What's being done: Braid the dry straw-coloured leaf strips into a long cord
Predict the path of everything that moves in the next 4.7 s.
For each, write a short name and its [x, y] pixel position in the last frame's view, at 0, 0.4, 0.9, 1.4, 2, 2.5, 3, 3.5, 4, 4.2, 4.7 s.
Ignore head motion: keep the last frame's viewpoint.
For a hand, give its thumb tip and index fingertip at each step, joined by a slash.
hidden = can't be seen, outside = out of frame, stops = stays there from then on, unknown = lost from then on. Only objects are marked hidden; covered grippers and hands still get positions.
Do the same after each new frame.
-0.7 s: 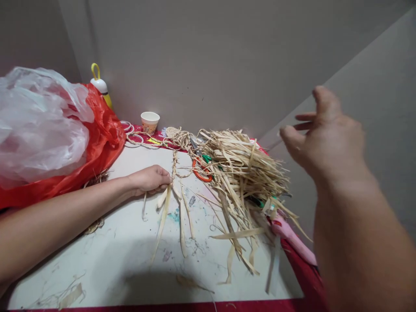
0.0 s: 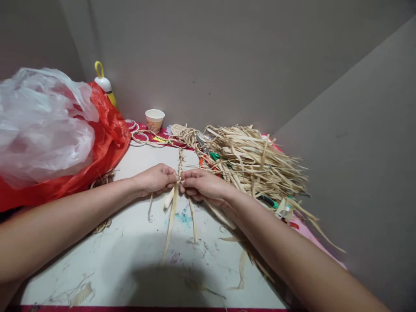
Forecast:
left hand: [185, 178]/[177, 185] [185, 176]/[179, 183] [185, 175]/[178, 182] [181, 183]/[178, 189] [189, 188]/[191, 191] [184, 189]/[187, 194] [187, 183]/[183, 189] stops
right hand: [183, 187]/[185, 185] [179, 181]/[189, 186] [180, 176]/[190, 184] [180, 181]/[186, 188] [181, 180]/[191, 188] [181, 181]/[190, 186] [183, 183]/[188, 187] [182, 184]/[186, 191] [183, 186]/[187, 196] stops

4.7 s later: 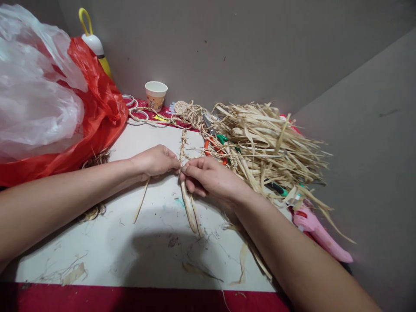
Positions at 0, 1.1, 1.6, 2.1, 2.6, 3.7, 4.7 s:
left hand: [181, 168]/[177, 173] [187, 166]/[181, 169] [184, 169]/[181, 173] [184, 168]/[176, 178] [175, 194]/[174, 196] [183, 166]/[183, 178] [187, 168]/[175, 171]
right hand: [182, 170]/[182, 180] [183, 160]/[187, 175] [182, 164]/[196, 172] [183, 166]/[191, 173] [182, 169]/[189, 172] [183, 172]/[183, 179] [181, 179]/[186, 192]

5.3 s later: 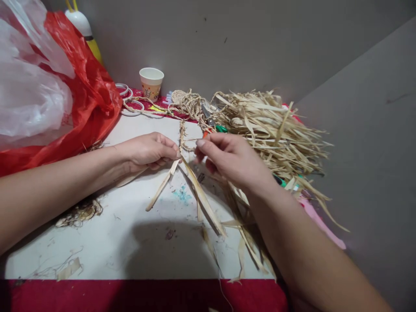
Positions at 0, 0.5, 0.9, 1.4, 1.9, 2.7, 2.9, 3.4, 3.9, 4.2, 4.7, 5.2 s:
left hand: [182, 159]/[174, 158] [183, 160]/[181, 164] [178, 157]/[173, 166] [178, 169]/[170, 169] [184, 183]/[173, 189] [179, 161]/[177, 173] [182, 163]/[181, 174] [180, 165]/[172, 170] [183, 166]/[173, 168] [181, 165]/[173, 167] [180, 164]/[172, 165] [181, 164]/[171, 164]
right hand: [194, 144]/[198, 161] [178, 154]/[192, 166] [179, 160]/[191, 169] [180, 158]/[198, 167] [180, 159]/[182, 165] [177, 165]/[180, 175] [180, 167]/[179, 177] [187, 170]/[197, 179] [179, 180]/[181, 194] [176, 192]/[182, 204] [225, 132]/[224, 141] [221, 138]/[218, 144]

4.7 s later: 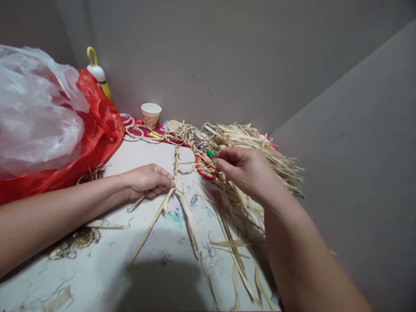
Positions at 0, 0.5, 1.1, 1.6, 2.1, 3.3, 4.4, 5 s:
long dry leaf strip: hidden hidden [257, 253] [248, 252] [241, 269] [200, 251] [196, 245] [218, 225]
right hand: [213, 160]/[213, 168] [211, 164]/[210, 169] [186, 193]/[193, 191] [194, 210]/[202, 212] [193, 210]/[205, 215] [175, 189]/[177, 197] [186, 171]/[184, 184] [176, 185]/[188, 190]

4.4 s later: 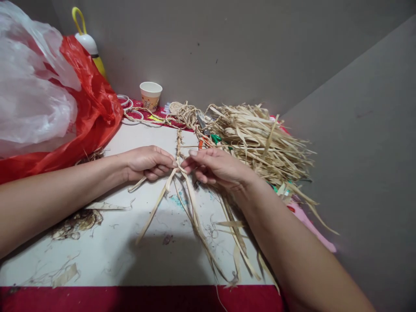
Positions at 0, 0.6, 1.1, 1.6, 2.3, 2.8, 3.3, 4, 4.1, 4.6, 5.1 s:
long dry leaf strip: [198, 227] [221, 207] [213, 208] [221, 205] [217, 199] [223, 198] hidden hidden hidden hidden hidden
left hand: [179, 168]/[168, 166] [183, 173]/[176, 176] [174, 167]/[172, 175] [171, 181]/[170, 180] [170, 203]/[176, 197] [182, 168]/[180, 174] [175, 175]/[174, 181] [178, 174]/[174, 179] [179, 175]/[173, 179] [182, 173]/[171, 175] [181, 172]/[176, 174]
right hand: [188, 153]/[186, 167] [177, 169]/[190, 173] [179, 169]/[184, 177] [175, 166]/[189, 172] [175, 171]/[178, 176] [179, 171]/[182, 175] [178, 178]/[189, 184] [184, 176]/[193, 185] [186, 175]/[195, 184] [179, 180]/[181, 191] [185, 188]/[203, 204]

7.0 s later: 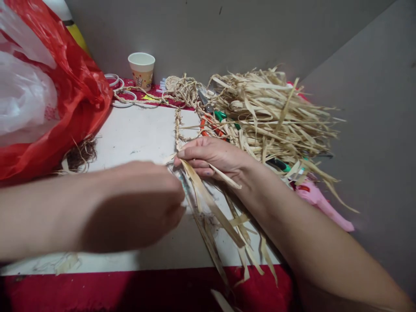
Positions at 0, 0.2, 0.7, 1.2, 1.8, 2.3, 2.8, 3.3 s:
right hand: [178, 158]/[179, 165] [177, 156]/[177, 164] [172, 161]/[176, 171] [177, 168]/[183, 176] [175, 170]/[178, 182] [176, 175]/[198, 191] [172, 155]/[181, 168] [178, 164]/[189, 169]

